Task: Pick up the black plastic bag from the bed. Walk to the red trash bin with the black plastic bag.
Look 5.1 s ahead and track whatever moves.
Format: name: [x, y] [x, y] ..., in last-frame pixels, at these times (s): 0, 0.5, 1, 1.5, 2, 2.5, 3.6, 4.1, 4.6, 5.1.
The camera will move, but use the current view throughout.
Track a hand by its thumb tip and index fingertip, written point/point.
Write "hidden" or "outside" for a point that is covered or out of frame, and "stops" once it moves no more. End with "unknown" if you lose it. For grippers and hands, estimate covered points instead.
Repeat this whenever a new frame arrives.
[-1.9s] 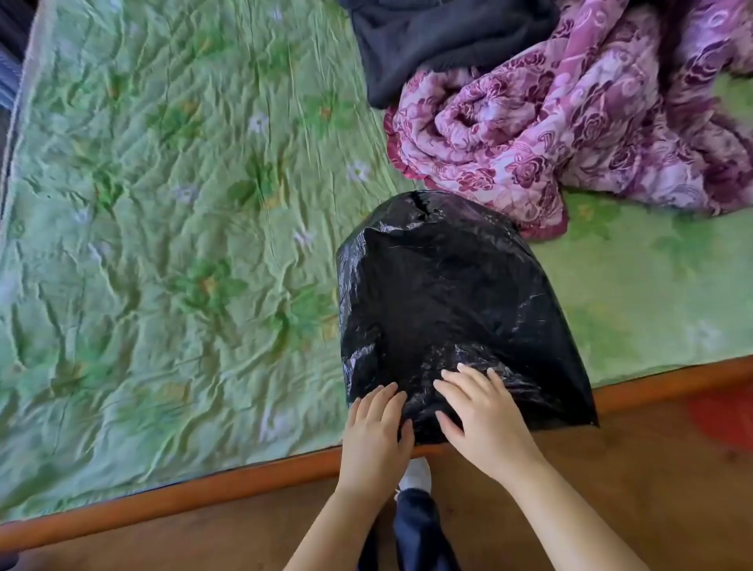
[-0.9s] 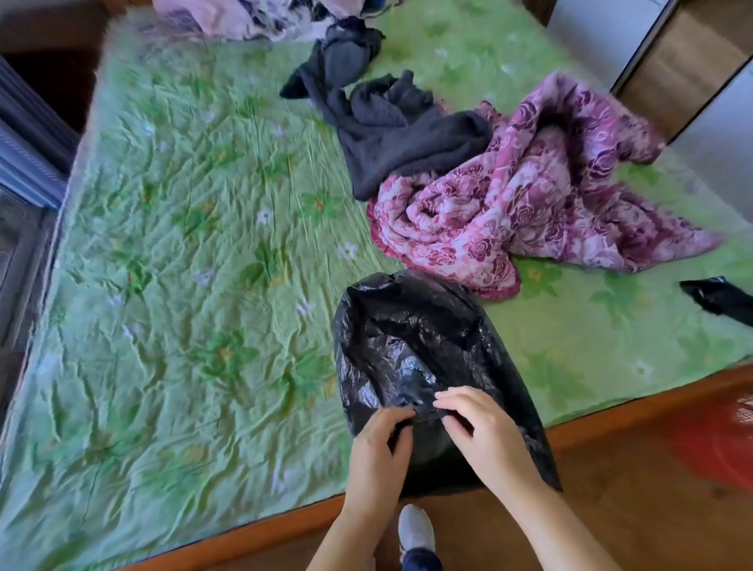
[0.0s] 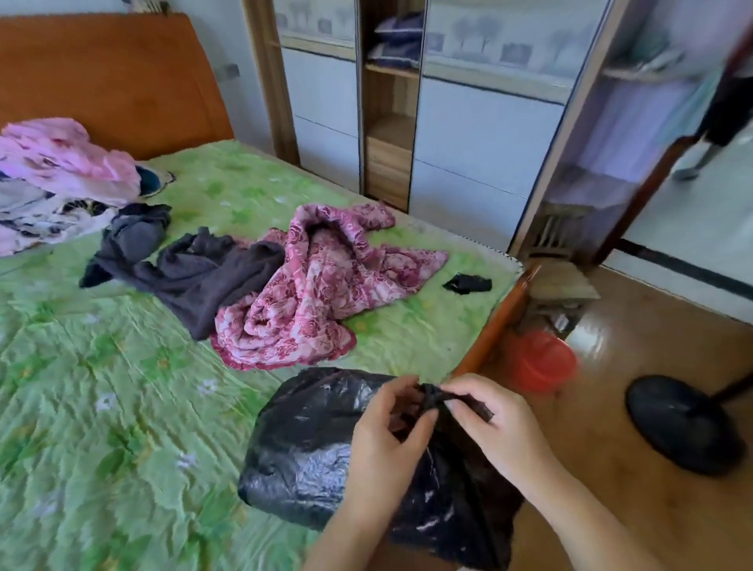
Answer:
black plastic bag: [412, 477] [627, 403] [707, 330] [672, 235] [663, 203] [631, 171] [578, 207] [626, 224] [702, 246] [710, 256]
left hand: [434, 412]/[428, 381] [634, 340]/[647, 330] [701, 282]/[719, 277] [656, 193]/[672, 185] [626, 174]/[639, 163] [570, 179]/[584, 169] [579, 236]/[580, 225] [694, 255]/[687, 250] [737, 256]/[735, 247] [723, 272]/[724, 262]
right hand: [446, 402]/[434, 392] [645, 340]/[644, 329] [715, 292]/[715, 280] [671, 210]/[667, 202] [639, 192]/[637, 186] [593, 183]/[589, 179] [551, 215]/[561, 207] [628, 246]/[640, 241] [668, 250]/[687, 241] [670, 254]/[685, 248]

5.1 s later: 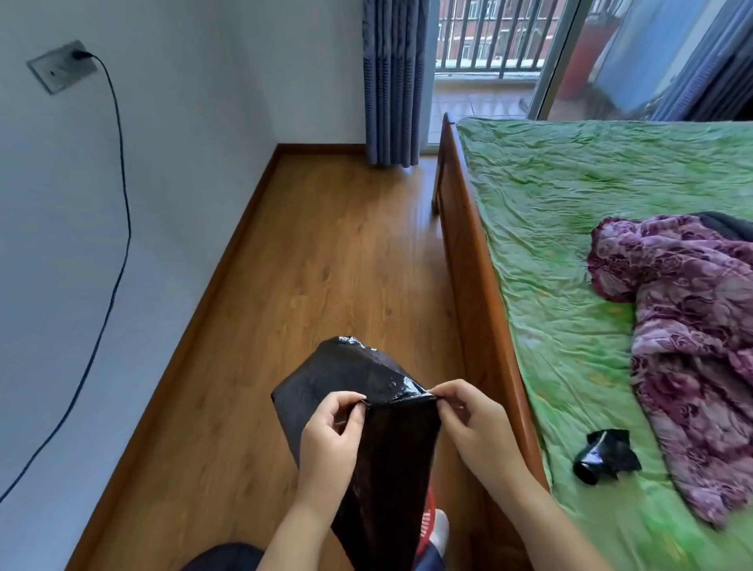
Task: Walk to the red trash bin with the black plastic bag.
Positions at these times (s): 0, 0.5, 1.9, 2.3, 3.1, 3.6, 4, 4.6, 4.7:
black plastic bag: [379, 447] [375, 434] [378, 472] [376, 498] outside [410, 551] [394, 502] [396, 519] [394, 521]
left hand: [360, 405]/[370, 401] [357, 382]/[363, 378] [380, 448]/[379, 444] [375, 472]/[376, 471] outside [385, 514]/[389, 518] [382, 472]/[375, 456] [376, 472]/[377, 476] [371, 473]/[373, 478]
right hand: [438, 402]/[427, 402] [396, 385]/[389, 369] [382, 441]/[378, 441] [379, 466]/[371, 467] [412, 560]/[407, 561] [402, 498]/[398, 498] [392, 449]/[387, 449] [380, 489]/[372, 473] [374, 480]/[372, 478]

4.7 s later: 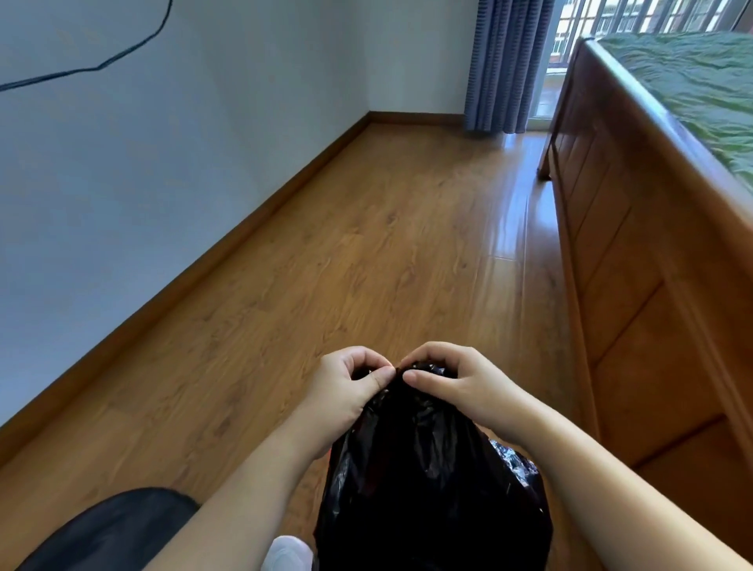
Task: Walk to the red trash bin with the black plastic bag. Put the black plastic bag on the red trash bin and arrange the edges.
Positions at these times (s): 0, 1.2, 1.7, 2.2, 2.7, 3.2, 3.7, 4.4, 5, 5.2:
black plastic bag: [426, 483] [348, 490] [380, 432] [383, 457] [373, 474] [377, 470] [377, 459] [384, 440] [385, 434] [390, 445]
red mesh trash bin: [416, 403] [416, 403] [416, 403] [416, 403] [416, 403] [416, 403] [416, 403] [416, 403] [416, 403] [445, 417]
left hand: [395, 368]/[397, 376] [296, 380]/[297, 372] [377, 368]/[393, 366] [383, 421]/[396, 421] [368, 434]/[377, 427] [389, 397]/[386, 389] [372, 401]/[371, 392] [374, 381]/[381, 359] [373, 388]/[382, 369] [366, 400]/[374, 385]
right hand: [399, 376]/[394, 371] [422, 448]/[412, 428] [416, 364]/[405, 359] [404, 403]/[393, 397] [393, 420]/[393, 403] [390, 422]/[388, 403] [429, 383]/[424, 382] [425, 379]/[423, 364] [396, 392]/[408, 361] [423, 404]/[419, 378]

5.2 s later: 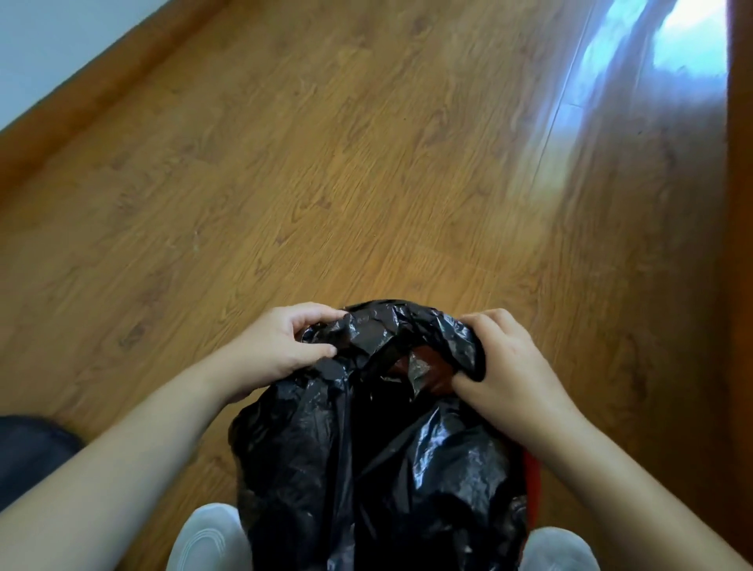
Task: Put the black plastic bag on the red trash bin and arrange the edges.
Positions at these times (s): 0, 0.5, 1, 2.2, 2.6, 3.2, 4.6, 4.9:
black plastic bag: [376, 441] [392, 410] [395, 338] [411, 320] [397, 310] [395, 315] stops
red mesh trash bin: [531, 483] [395, 314] [434, 269] [375, 325] stops
left hand: [339, 348]/[358, 322] [309, 304]/[313, 319] [291, 294]/[292, 322] [340, 303]/[324, 291] [325, 337]/[321, 341] [347, 408]/[320, 382] [304, 370]/[291, 384] [330, 368]/[317, 364]
right hand: [449, 368]/[447, 315] [450, 328]/[448, 291] [395, 430]/[353, 389] [437, 353]/[429, 336] [461, 358]/[436, 346] [433, 418]/[437, 389] [457, 451]/[448, 433] [431, 428]/[414, 406]

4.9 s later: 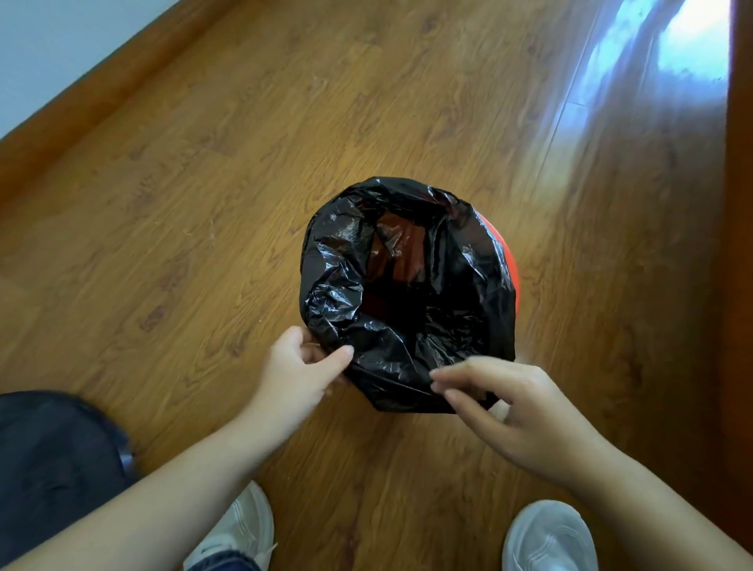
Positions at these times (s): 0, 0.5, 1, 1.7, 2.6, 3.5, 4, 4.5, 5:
black plastic bag: [408, 297] [398, 290] [395, 284] [394, 280] [392, 280] [395, 300] [408, 355] [412, 391] [453, 325]
red mesh trash bin: [408, 283] [408, 283] [408, 283] [408, 283] [408, 283] [398, 293] [399, 348] [395, 380] [450, 322]
left hand: [347, 344]/[336, 340] [299, 331]/[308, 325] [349, 358]/[333, 350] [336, 360]/[328, 350] [313, 361]/[309, 356] [307, 310]/[289, 319] [312, 341]/[305, 336] [342, 305]/[350, 304] [348, 352]/[355, 342]
right hand: [443, 394]/[427, 376] [453, 365]/[480, 301] [466, 360]/[482, 320] [465, 361]/[485, 327] [464, 360]/[479, 330] [416, 385]/[409, 340] [397, 407]/[407, 378] [401, 413]/[406, 357] [367, 389]/[380, 351]

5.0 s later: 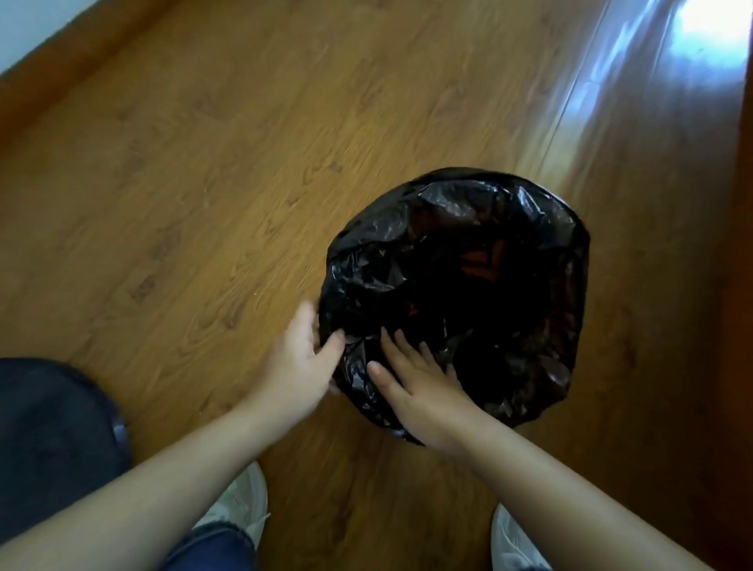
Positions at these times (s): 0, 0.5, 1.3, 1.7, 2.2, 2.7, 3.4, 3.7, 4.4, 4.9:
black plastic bag: [456, 300] [465, 307] [470, 304] [451, 277] [438, 288] [449, 296] [445, 316] [413, 299] [421, 275] [408, 265]
red mesh trash bin: [461, 288] [469, 293] [467, 292] [449, 270] [436, 279] [454, 297] [441, 304] [409, 290] [417, 267] [405, 261]
left hand: [347, 324]/[356, 313] [377, 364]/[373, 339] [330, 370]/[348, 359] [364, 283]/[347, 268] [351, 319]/[349, 311] [371, 366]/[365, 353] [342, 322]/[349, 319] [307, 285]/[295, 252] [379, 351]/[370, 330] [332, 346]/[351, 342]
right hand: [366, 362]/[379, 326] [399, 329]/[409, 295] [381, 391]/[373, 326] [431, 389]/[388, 349] [439, 366]/[420, 313] [363, 403]/[374, 338] [380, 392]/[376, 325] [421, 360]/[424, 311] [431, 380]/[435, 360] [454, 368]/[455, 350]

